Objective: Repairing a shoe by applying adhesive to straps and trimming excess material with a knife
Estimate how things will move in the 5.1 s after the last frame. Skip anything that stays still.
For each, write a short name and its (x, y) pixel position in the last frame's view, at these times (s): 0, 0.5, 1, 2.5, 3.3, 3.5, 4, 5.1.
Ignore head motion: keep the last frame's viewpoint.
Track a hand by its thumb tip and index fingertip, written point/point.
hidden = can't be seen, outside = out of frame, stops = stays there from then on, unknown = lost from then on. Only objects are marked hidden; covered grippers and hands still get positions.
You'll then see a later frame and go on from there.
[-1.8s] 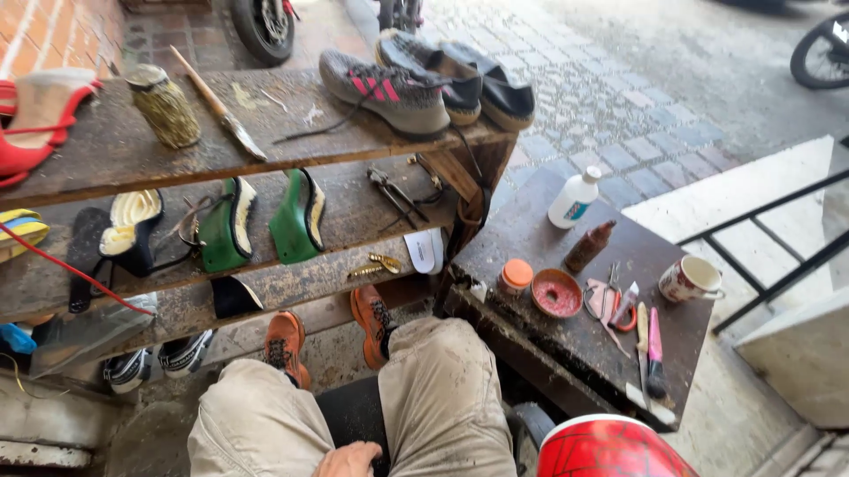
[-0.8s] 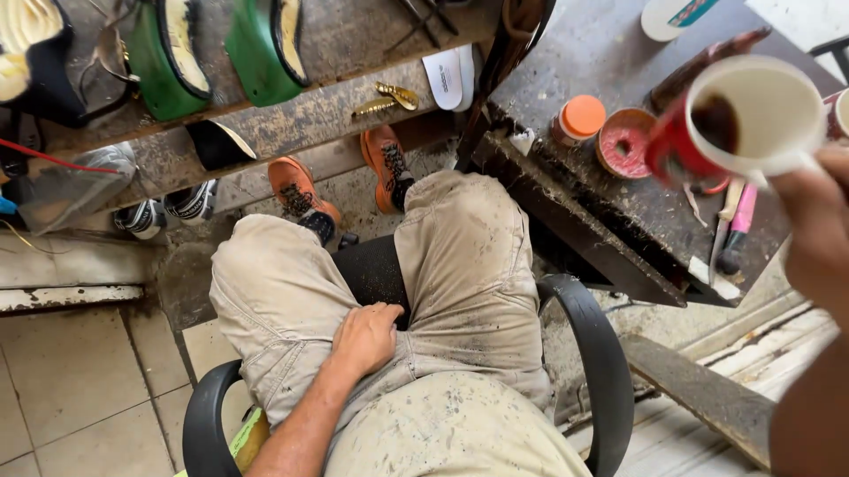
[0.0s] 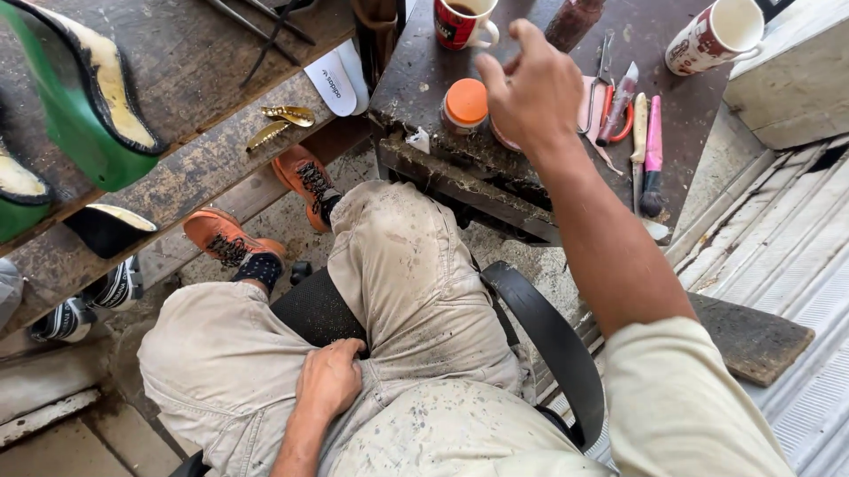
crusty glue jar: hidden hidden hidden outside (427, 348) (453, 323) (507, 271) (548, 138)
metal jar lid: hidden hidden hidden outside (447, 331) (473, 305) (564, 255) (591, 173)
wooden-handled brush: hidden hidden hidden (344, 92) (484, 322) (481, 231) (632, 175) hidden
left hand: (351, 366)/(363, 347) (347, 369)/(361, 365) (356, 361)/(360, 361) outside (443, 400)/(436, 333) (463, 378)/(454, 321) (511, 307)/(490, 256) (562, 179)/(529, 118)
right hand: (485, 59)/(512, 43) (711, 152)/(716, 150) unknown

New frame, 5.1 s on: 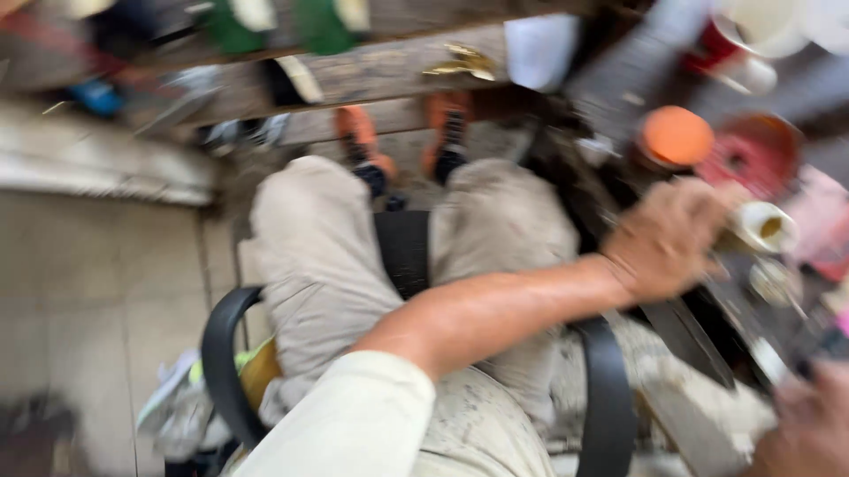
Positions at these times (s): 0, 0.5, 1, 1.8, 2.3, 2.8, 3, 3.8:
crusty glue jar: (746, 228) (728, 241) stops
wooden-handled brush: hidden hidden (553, 274) (550, 257) (560, 306) (560, 306) (558, 267) (471, 225)
thin leather strap with buckle: outside outside outside outside outside (516, 1) outside (405, 283)
left hand: (728, 278)/(742, 195) (475, 293)/(490, 257) (514, 31)/(521, 29) outside outside outside outside (368, 375)/(380, 371)

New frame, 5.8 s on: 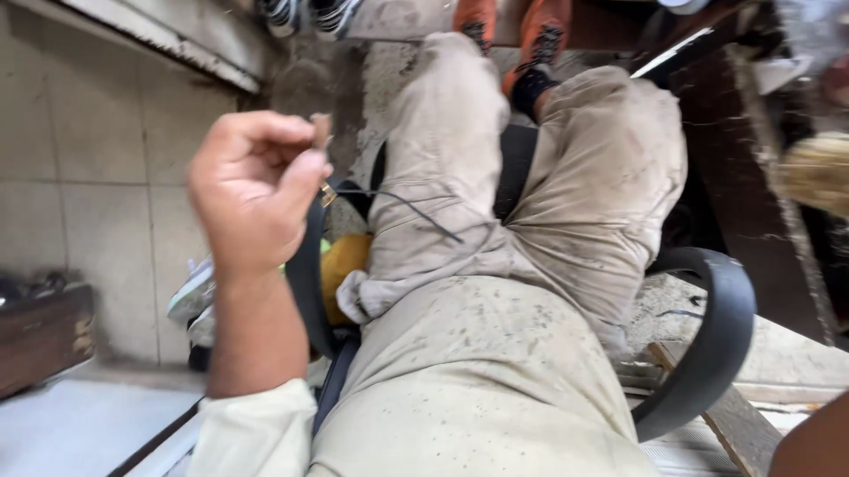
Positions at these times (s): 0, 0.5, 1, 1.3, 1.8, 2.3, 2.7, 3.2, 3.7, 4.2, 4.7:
wooden-handled brush: hidden (503, 63) (658, 137) (693, 131) (638, 152) (713, 115) (671, 120) (678, 152) (653, 158) (626, 165) (596, 173)
thin leather strap with buckle: (348, 189) (364, 199) (412, 204) (425, 197) (425, 207) (428, 209) (428, 209) (427, 212) (427, 212) (437, 204) (448, 212)
left hand: (321, 145)/(299, 132) (350, 183)/(345, 174) (419, 181)/(418, 165) (435, 178)/(437, 165) (430, 184)/(433, 165) (434, 186)/(433, 157) (430, 184)/(433, 156) (430, 188)/(430, 156) (432, 186)/(429, 151) (439, 187)/(435, 155) (462, 190)/(456, 153)

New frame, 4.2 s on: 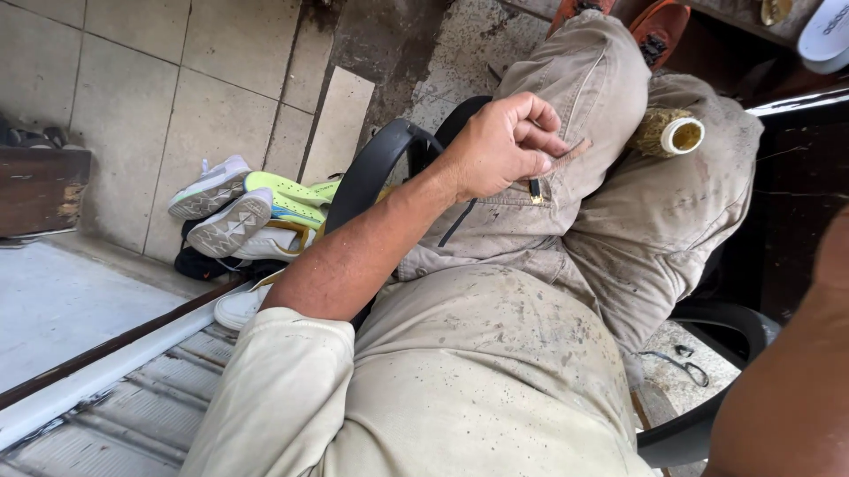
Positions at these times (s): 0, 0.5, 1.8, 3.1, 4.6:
wooden-handled brush: (791, 212) (767, 211) (757, 232) outside outside
thin leather strap with buckle: (535, 187) (552, 199) (553, 205) (575, 186) (623, 160)
left hand: (543, 169)/(554, 134) (577, 180)/(586, 139) (574, 186)/(574, 141) (589, 157)/(588, 93) (632, 140)/(609, 60)
right hand: (839, 164)/outside (695, 199)/(772, 188) (669, 218)/(734, 197) (795, 175)/outside (818, 111)/outside

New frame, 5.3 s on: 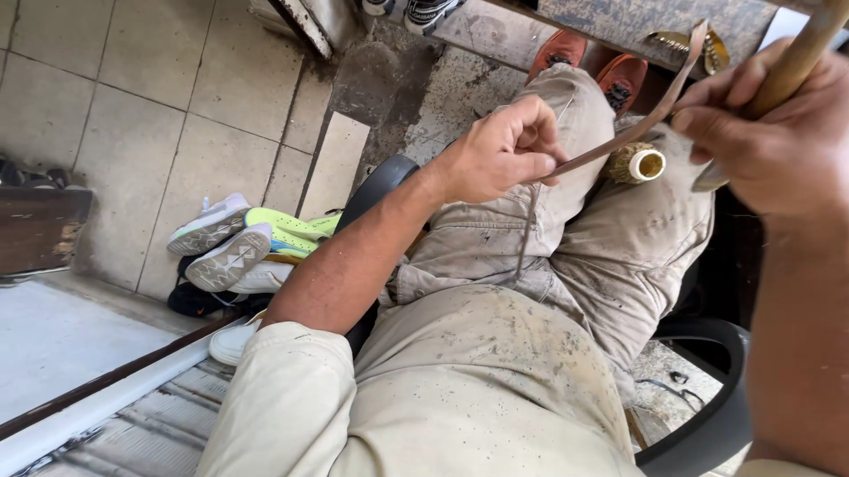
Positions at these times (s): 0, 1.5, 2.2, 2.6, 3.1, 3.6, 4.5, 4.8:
wooden-handled brush: (785, 77) (686, 279) (696, 260) (699, 258) (707, 257) (710, 270) outside outside
thin leather strap with buckle: (604, 148) (553, 133) (556, 126) (558, 125) (556, 126) (563, 126) outside outside
left hand: (550, 163)/(548, 144) (566, 149)/(525, 117) (572, 146)/(527, 108) (574, 145)/(527, 105) (572, 146)/(525, 103) (579, 145)/(530, 104) (819, 108)/outside outside
right hand: (671, 117)/(743, 105) (600, 237)/(617, 242) (615, 219)/(634, 228) (617, 218)/(636, 225) (634, 221)/(657, 230) (610, 229)/(618, 231) outside outside

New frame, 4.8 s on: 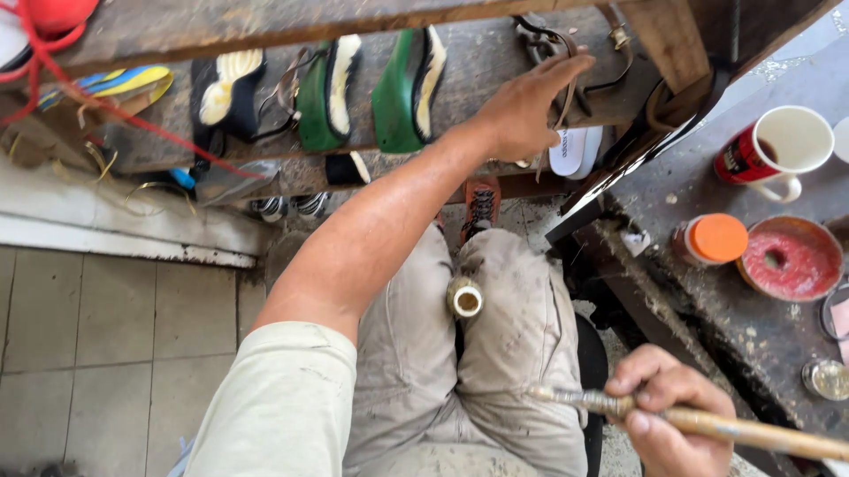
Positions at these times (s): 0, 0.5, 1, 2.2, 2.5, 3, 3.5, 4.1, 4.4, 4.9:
wooden-handled brush: (696, 423) (643, 384) (602, 354) (580, 376) (592, 375) (488, 463) (481, 431) (466, 412) (465, 421) (473, 420)
thin leather strap with buckle: (568, 73) (535, 124) (508, 93) hidden hidden hidden hidden hidden hidden hidden
thin leather strap with buckle: (622, 56) (622, 56) hidden (359, 333) (344, 366) (390, 372) (398, 377) (403, 373) stops
left hand: (554, 138)/(592, 56) (533, 69)/(530, 57) (621, 85)/(611, 91) (373, 363)/(358, 349) (341, 383)/(342, 374) (367, 400)/(392, 365) (386, 398)/(402, 375) (390, 395)/(404, 372) (394, 394)/(402, 376) (404, 393)/(410, 375)
right hand: (633, 419)/(641, 406) (670, 376)/(662, 388) (663, 373)/(664, 382) (610, 390)/(616, 381) (624, 386)/(615, 365) (448, 437)/(462, 436) (447, 413)/(473, 406) (440, 382)/(459, 389) (434, 397)/(453, 397) (428, 400)/(442, 395)

